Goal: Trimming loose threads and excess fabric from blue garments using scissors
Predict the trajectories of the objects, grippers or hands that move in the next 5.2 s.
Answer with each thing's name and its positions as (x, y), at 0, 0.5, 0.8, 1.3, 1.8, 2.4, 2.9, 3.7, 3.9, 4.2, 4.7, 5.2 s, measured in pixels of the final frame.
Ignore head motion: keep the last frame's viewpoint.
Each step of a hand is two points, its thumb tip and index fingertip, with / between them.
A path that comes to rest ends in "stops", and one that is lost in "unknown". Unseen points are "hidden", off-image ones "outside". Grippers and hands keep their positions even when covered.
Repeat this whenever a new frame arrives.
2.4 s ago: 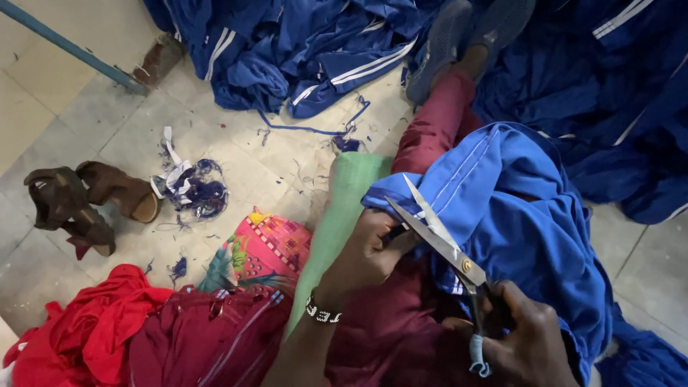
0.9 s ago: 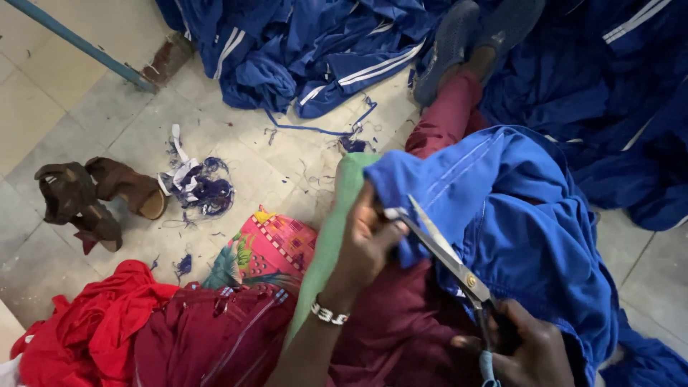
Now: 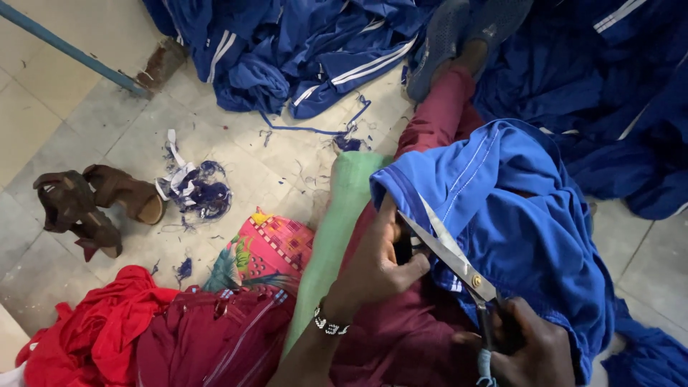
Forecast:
large tailor's scissors: (474, 281) (472, 280) (469, 276) (467, 278) (468, 282) (465, 279) (470, 285) (468, 284) (467, 286) (466, 285) (465, 283) (499, 215)
left hand: (422, 261)/(414, 179) (422, 262)/(416, 178) (427, 263)/(435, 223) (418, 256)/(415, 200) (419, 261)/(411, 205) (426, 273)/(420, 221) (422, 258)/(425, 209) (426, 270)/(418, 226) (424, 273)/(423, 234) (424, 279)/(424, 262) (424, 281)/(431, 239) (457, 350)/(469, 344)
right hand: (455, 347)/(495, 333) (455, 343)/(494, 328) (451, 337)/(492, 326) (450, 340)/(491, 327) (452, 349)/(489, 330) (456, 343)/(487, 334) (452, 349)/(484, 336) (465, 345)/(489, 332) (453, 350)/(487, 336) (451, 352)/(488, 335) (448, 348)/(480, 334) (466, 277)/(494, 275)

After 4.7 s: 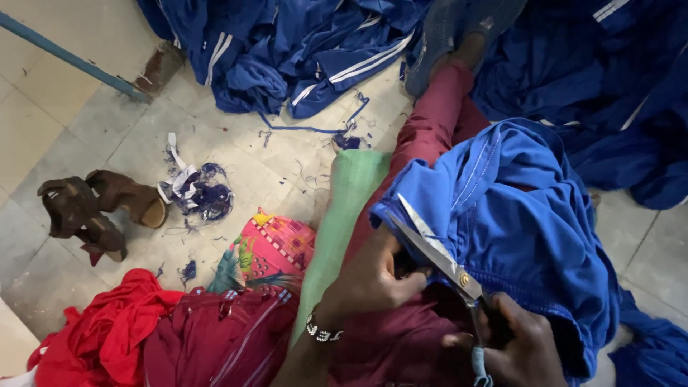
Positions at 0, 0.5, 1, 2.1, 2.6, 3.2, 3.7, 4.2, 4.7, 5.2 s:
large tailor's scissors: (463, 279) (495, 210) (530, 192) (519, 237) (471, 256) (514, 248) (648, 181) (595, 138) (614, 115) (638, 86)
blue track pants: (518, 221) (527, 223) (546, 209) (538, 217) (531, 222) (534, 214) (536, 241) (548, 228) (563, 211) (556, 196)
left hand: (420, 279)/(427, 237) (455, 348)/(467, 341) (405, 179)/(353, 112) (433, 177)/(440, 155) (410, 178)/(416, 174) (365, 187)/(368, 182) (511, 287)/(517, 266) unknown
right hand: (447, 346)/(479, 331) (463, 274)/(491, 272) (490, 247)/(506, 247) (488, 293)/(498, 286) (453, 315)/(467, 315) (484, 306)/(505, 313) (584, 233)/(605, 240) (568, 187)/(568, 188) outside (422, 78)/(412, 69)

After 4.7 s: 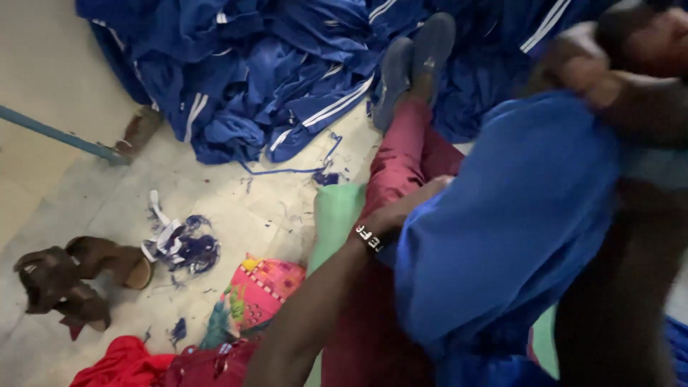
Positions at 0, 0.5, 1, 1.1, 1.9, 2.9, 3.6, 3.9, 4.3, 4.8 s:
large tailor's scissors: (537, 139) (547, 114) (559, 85) (501, 114) (458, 279) (456, 214) (457, 274) (444, 266) (415, 283) (413, 296)
blue track pants: (505, 226) (509, 213) (471, 209) (460, 227) (484, 224) (469, 194) (477, 208) (466, 209) (465, 215) (446, 226)
left hand: (459, 190)/(466, 188) (342, 141)/(355, 118) (497, 317)/(508, 270) (517, 338)/(521, 299) (354, 170)/(359, 167) (405, 209)/(393, 206) (405, 214)/(397, 216) (408, 249)/(394, 240) (370, 255)/(358, 198) (359, 247)/(344, 226)
right hand: (571, 127)/(575, 125) (377, 123)/(367, 116) (521, 146)/(553, 141) (476, 176)/(497, 167) (459, 335)/(495, 311) (437, 277)/(446, 258) (447, 345)/(462, 338) (435, 345)/(450, 338) (419, 342)/(425, 349) (422, 355)/(430, 365)

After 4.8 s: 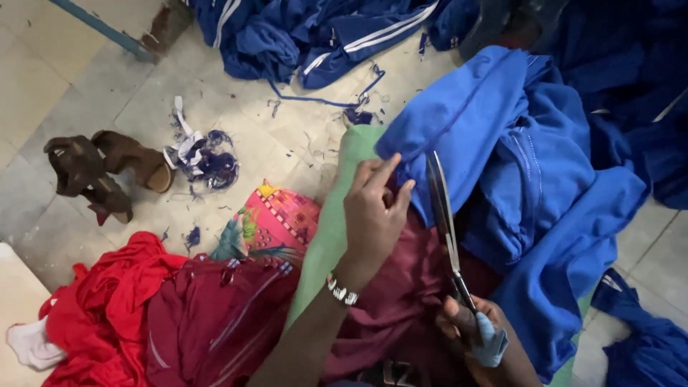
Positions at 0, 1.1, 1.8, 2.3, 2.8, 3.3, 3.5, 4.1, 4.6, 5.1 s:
large tailor's scissors: (450, 249) (447, 269) (457, 287) (452, 289) (472, 288) (470, 286) (471, 289) (467, 286) (451, 280) (455, 280)
blue track pants: (521, 183) (531, 190) (533, 187) (529, 185) (538, 188) stops
left hand: (411, 187)/(400, 159) (411, 198)/(416, 193) (411, 190)/(412, 180) (406, 193)/(409, 189) (427, 186)/(426, 172) (423, 185)/(424, 180) (407, 180)/(410, 180) (406, 179)/(406, 178) (393, 181)/(394, 177) (394, 182)/(393, 180)
right hand: (447, 307)/(451, 318) (480, 334)/(467, 334) (480, 360)/(469, 357) (500, 363)/(471, 354) (510, 360)/(490, 357) (505, 356)/(487, 358) (515, 366)/(489, 357) (512, 362)/(487, 353) (493, 346)/(475, 347) (491, 347)/(482, 347)

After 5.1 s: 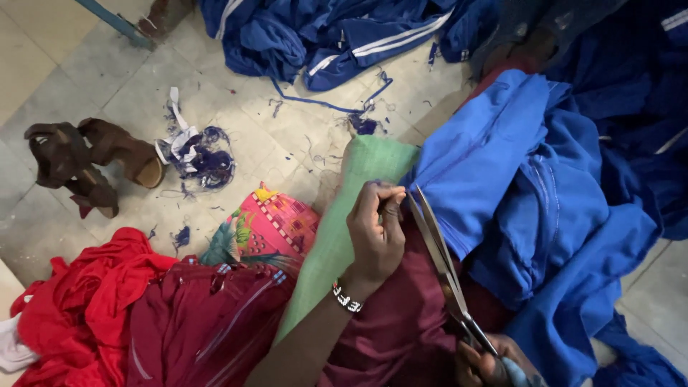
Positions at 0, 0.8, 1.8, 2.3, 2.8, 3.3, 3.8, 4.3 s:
large tailor's scissors: (451, 292) (455, 273) (458, 292) (443, 276) (473, 269) (490, 179) (546, 202) (583, 141)
blue track pants: (543, 204) (538, 202) (540, 199) (541, 200) (536, 197) (533, 189) (535, 197) (533, 184)
left hand: (400, 196)/(399, 194) (397, 201)/(401, 184) (399, 193)/(401, 192) (402, 198)/(404, 198) (332, 164)/(340, 164) (398, 196)/(405, 182) (407, 196)/(409, 199) (411, 189)/(419, 178)
right hand: (488, 363)/(477, 361) (486, 344)/(470, 343) (497, 369)/(480, 364) (482, 340)/(474, 354) (462, 353)/(474, 339) (458, 240)/(477, 240) (492, 249)/(512, 247) (517, 204)/(548, 197)

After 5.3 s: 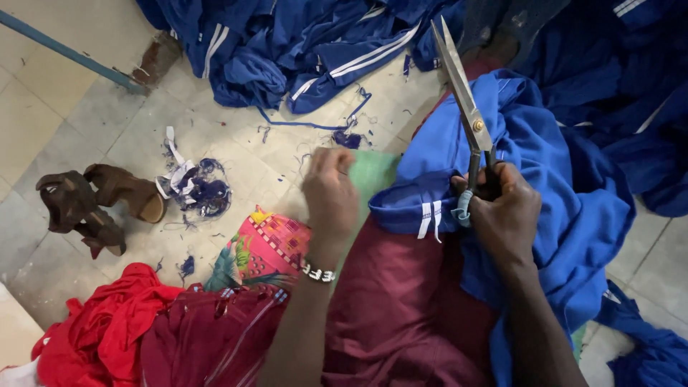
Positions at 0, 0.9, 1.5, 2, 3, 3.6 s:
large tailor's scissors: (477, 129) (483, 126) (452, 270) (431, 287) (423, 284) (457, 285)
blue track pants: (527, 188) (530, 196) (512, 198) stops
left hand: (352, 153)/(355, 162) (398, 184)/(408, 193) (387, 191)/(393, 188) (388, 192)/(394, 186) (387, 192)/(392, 189) (406, 236)/(414, 221)
right hand: (454, 184)/(477, 184) (460, 183)/(479, 180) (457, 340)/(460, 334) (460, 355)/(456, 361) (460, 352)/(449, 346) (454, 367)/(460, 354)

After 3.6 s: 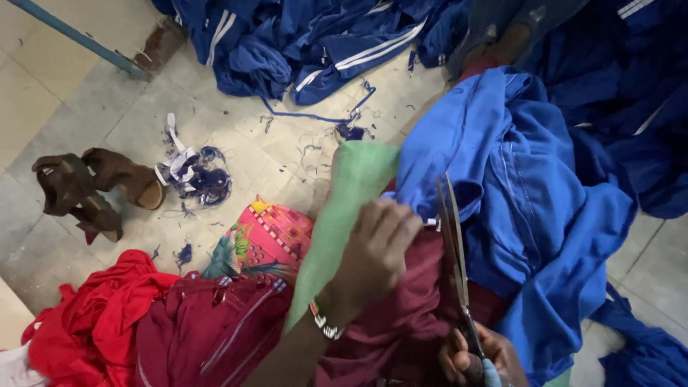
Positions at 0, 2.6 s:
large tailor's scissors: (459, 279) (446, 312)
left hand: (412, 229)/(421, 214) (388, 220)/(395, 218)
right hand: (455, 361)/(460, 348) outside/(475, 368)

